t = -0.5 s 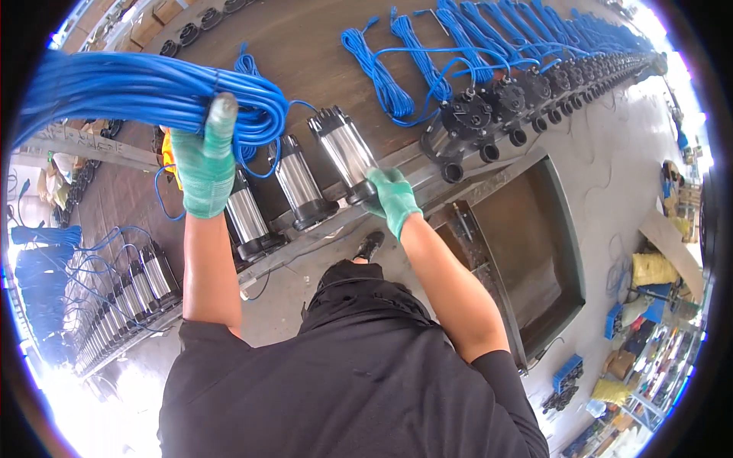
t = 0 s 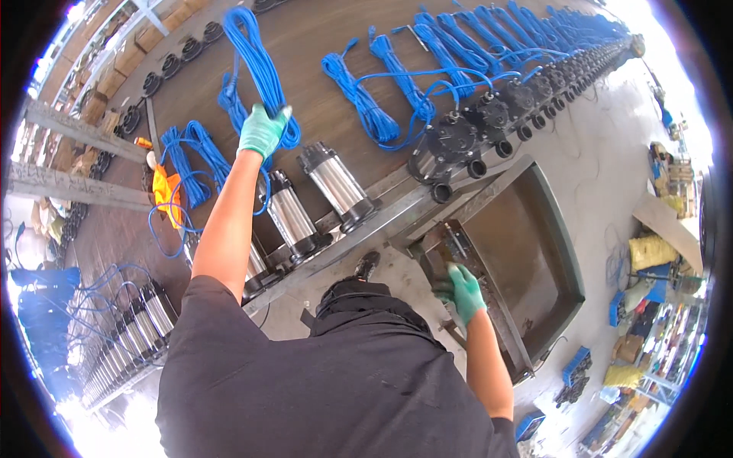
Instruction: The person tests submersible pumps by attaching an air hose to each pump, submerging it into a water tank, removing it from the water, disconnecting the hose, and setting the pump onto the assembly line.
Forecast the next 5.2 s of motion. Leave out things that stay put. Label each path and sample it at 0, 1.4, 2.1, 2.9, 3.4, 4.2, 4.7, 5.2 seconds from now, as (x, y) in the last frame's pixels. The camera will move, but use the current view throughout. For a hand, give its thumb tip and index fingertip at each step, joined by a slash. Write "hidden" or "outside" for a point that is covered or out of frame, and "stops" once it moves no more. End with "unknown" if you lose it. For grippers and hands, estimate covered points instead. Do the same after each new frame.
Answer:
coiled blue power cable: (261, 78) (294, 100) stops
steel and black submersible pump: (444, 149) (479, 312) (477, 312) (465, 295) stops
left hand: (287, 111)/(269, 110) (512, 294)/(507, 306) (453, 262)/(446, 269) (454, 293)/(453, 270) stops
right hand: (453, 266)/(445, 265) (469, 338)/(480, 322) (506, 338)/(511, 330) (496, 382)/(498, 389) (512, 380)/(511, 379) (494, 339)/(492, 335) (496, 342)/(492, 336) (500, 334)/(489, 340)

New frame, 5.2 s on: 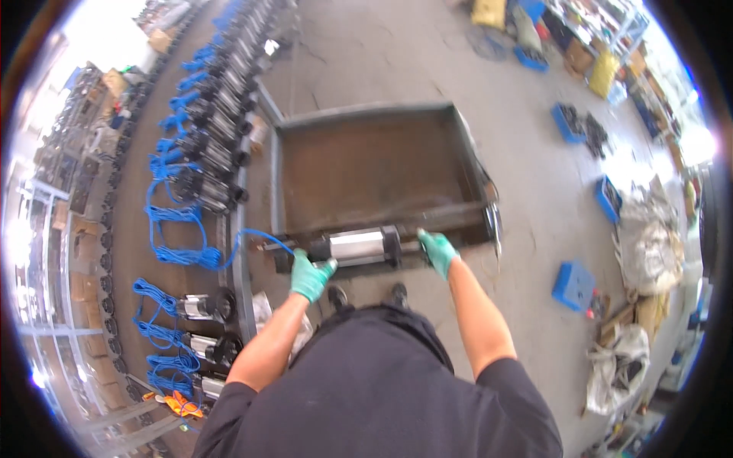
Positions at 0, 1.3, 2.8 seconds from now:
right hand: (419, 231)/(418, 246) (428, 241)/(425, 242) (455, 235)/(459, 239)

